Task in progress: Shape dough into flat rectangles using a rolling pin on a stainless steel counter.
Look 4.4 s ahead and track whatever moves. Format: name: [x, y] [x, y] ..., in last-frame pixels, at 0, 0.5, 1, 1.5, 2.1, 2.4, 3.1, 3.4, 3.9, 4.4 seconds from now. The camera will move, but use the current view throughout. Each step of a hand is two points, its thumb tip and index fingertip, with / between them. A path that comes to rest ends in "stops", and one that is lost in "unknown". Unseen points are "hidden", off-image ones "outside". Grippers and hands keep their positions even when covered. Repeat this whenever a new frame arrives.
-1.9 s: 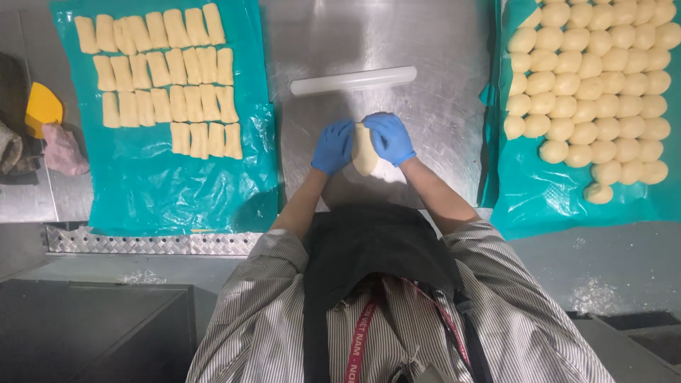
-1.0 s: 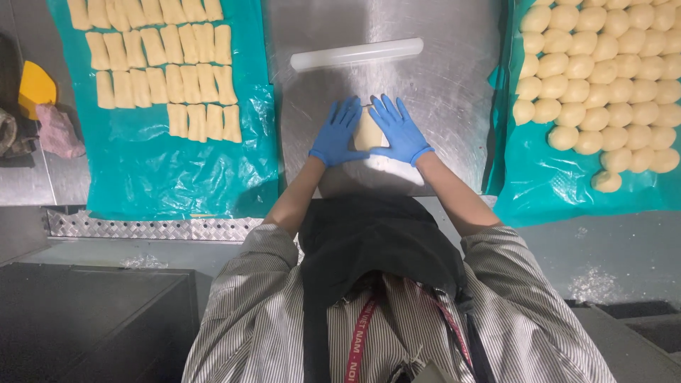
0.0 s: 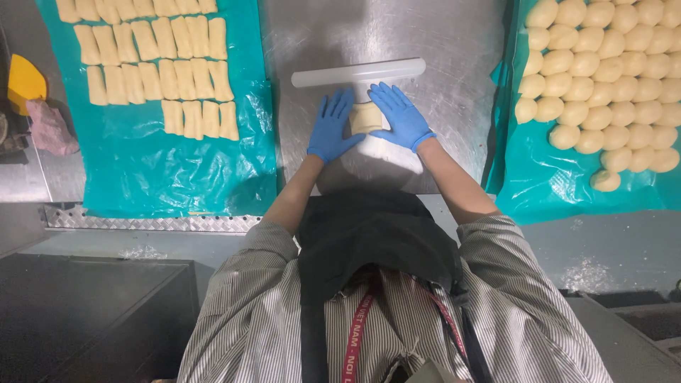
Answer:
pale dough piece: [367, 118] [361, 113] [360, 118] [360, 115] [362, 114] [361, 121] [359, 131] [360, 108] [341, 115] [315, 114]
left hand: [363, 133]/[349, 96] [357, 124]/[345, 92] [357, 129]/[351, 108] [347, 120]/[345, 100] [350, 113]/[350, 108] [351, 123]/[353, 117] [363, 120]/[372, 112] [357, 110]/[358, 98] [336, 110]/[338, 101] [313, 110]/[315, 101]
right hand: [369, 133]/[370, 91] [369, 119]/[368, 88] [365, 125]/[362, 102] [376, 113]/[368, 98] [368, 113]/[361, 101] [364, 125]/[360, 116] [370, 130]/[365, 119] [359, 122]/[364, 100] [350, 120]/[355, 95] [331, 131]/[335, 96]

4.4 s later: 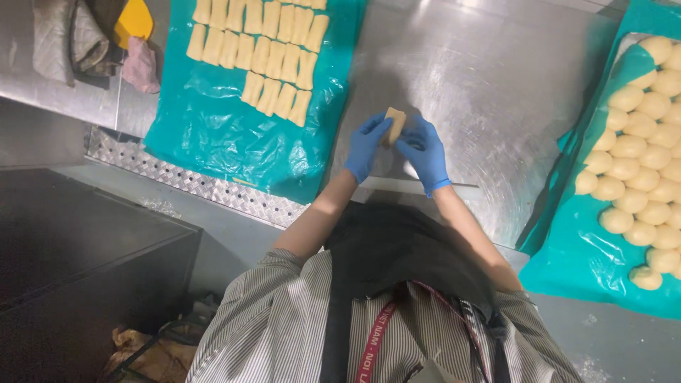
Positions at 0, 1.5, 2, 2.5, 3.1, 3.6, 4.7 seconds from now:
white rolling pin: [410, 187] [416, 190] [429, 152] [442, 142] [430, 111] [430, 111] [429, 167]
pale dough piece: [394, 126] [264, 81] [263, 110] stops
pale dough piece: [585, 182] [585, 182] [585, 182] [653, 186] [428, 158] stops
left hand: [388, 122]/[390, 115] [272, 78]/[263, 72] [416, 169]/[425, 158] [417, 151]/[425, 133] [415, 163]/[418, 148] [416, 170]/[421, 148] [401, 172]/[405, 151]
right hand: [398, 145]/[413, 116] [417, 199]/[413, 180] [590, 205]/[584, 215] [637, 185]/outside [434, 172]/[439, 154] [430, 172]/[438, 144] [437, 179]/[447, 157]

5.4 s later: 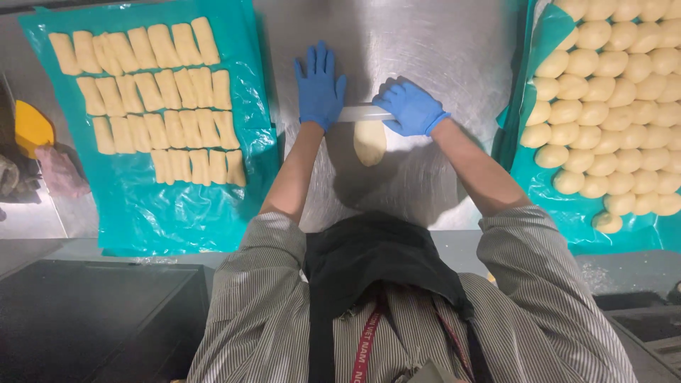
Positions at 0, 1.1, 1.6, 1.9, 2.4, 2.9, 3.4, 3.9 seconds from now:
white rolling pin: [367, 113] [374, 169] [373, 194] [369, 161] [370, 112] [361, 108] stops
pale dough piece: [369, 140] [369, 137] [366, 141] [367, 151] [370, 160] [368, 161] [365, 161] [366, 154]
left hand: [344, 79]/[328, 50] [355, 156]/[336, 129] [352, 200]/[349, 180] [349, 162]/[340, 136] [347, 95]/[342, 72] [363, 127]/[361, 104] [360, 136]/[360, 114] [354, 138]/[356, 120]
right hand: [383, 123]/[374, 100] [384, 160]/[398, 129] [388, 195]/[389, 172] [381, 156]/[391, 124] [391, 88]/[390, 77] [367, 128]/[367, 103] [368, 136]/[367, 114] [375, 137]/[369, 122]

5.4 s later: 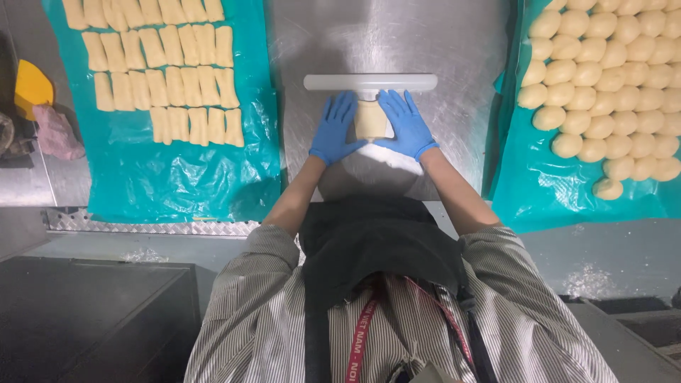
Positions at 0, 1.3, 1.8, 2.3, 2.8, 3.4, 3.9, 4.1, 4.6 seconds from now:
white rolling pin: [370, 82] [370, 82] [370, 82] [370, 82] [370, 82] [370, 82] [370, 82] [370, 82] [353, 170]
pale dough piece: [370, 121] [370, 121] [369, 116] [371, 114] [366, 124] [362, 111] [324, 115] [308, 116] [132, 123]
left hand: [366, 139]/[356, 99] [368, 132]/[364, 107] [360, 120]/[359, 97] [361, 115]/[359, 109] [354, 118]/[355, 109] [350, 122]/[356, 110] [317, 120]/[322, 110] [295, 120]/[300, 110] [121, 118]/[121, 114]
right hand: [373, 141]/[378, 96] [374, 130]/[373, 107] [381, 116]/[377, 97] [376, 117]/[371, 105] [371, 131]/[374, 124] [362, 119]/[363, 94] [335, 126]/[331, 100] [321, 131]/[319, 104] [352, 177]/[341, 154]

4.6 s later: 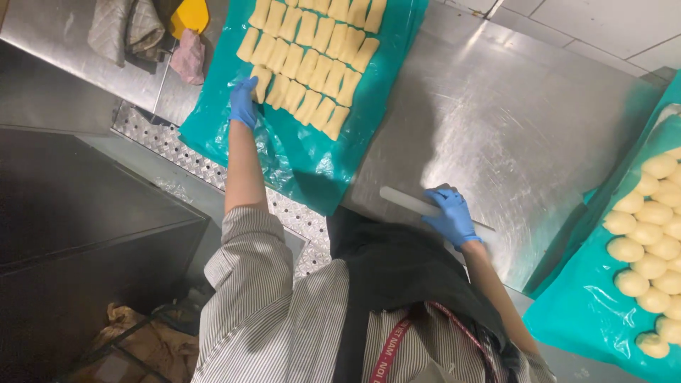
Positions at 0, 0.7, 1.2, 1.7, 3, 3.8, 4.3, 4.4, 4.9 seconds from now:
white rolling pin: [436, 212] [434, 209] [456, 186] [459, 179] [464, 138] [452, 167] [452, 203] [455, 199] [462, 162]
pale dough piece: [260, 83] [260, 80] [289, 101] stops
pale dough piece: [625, 249] [625, 249] [625, 249] [621, 257] [452, 190] [453, 194] [455, 197] [454, 197] [460, 184]
left hand: [255, 75]/[255, 72] [253, 79]/[243, 77] [435, 196]/[447, 179] [434, 183]/[441, 170] [437, 194]/[442, 175] [430, 166]/[441, 150] [429, 204]/[438, 182] [432, 196]/[439, 172] [458, 129]/[463, 99]
right hand: [423, 217]/[425, 193] [430, 219]/[429, 194] [556, 220]/[569, 214] [627, 253]/[622, 270] [451, 201]/[466, 181] [473, 181]/[471, 161] [464, 212]/[479, 188] [465, 204]/[487, 178] [476, 179]/[476, 152]

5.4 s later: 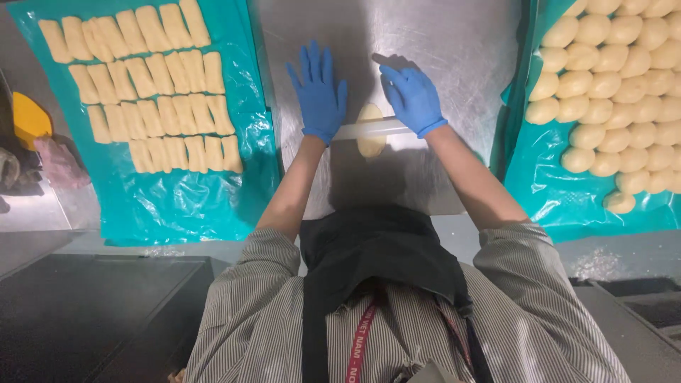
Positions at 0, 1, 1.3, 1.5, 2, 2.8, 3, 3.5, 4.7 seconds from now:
white rolling pin: [372, 129] [374, 173] [373, 172] [372, 143] [371, 91] [359, 26] stops
pale dough piece: [370, 130] [372, 128] [370, 131] [370, 142] [372, 143] [368, 146] [366, 142] [365, 138] [365, 128]
left hand: [345, 83]/[326, 49] [359, 177]/[346, 147] [345, 183]/[348, 163] [355, 150]/[343, 121] [345, 54]/[337, 32] [363, 130]/[364, 107] [365, 121]/[363, 93] [363, 173]/[358, 131] [363, 147]/[350, 100]
right hand: [387, 89]/[382, 71] [388, 174]/[399, 142] [395, 181]/[390, 162] [387, 140]/[397, 108] [395, 61]/[393, 46] [370, 128]/[369, 100] [370, 119]/[375, 89] [372, 163]/[377, 126] [365, 151]/[368, 99]

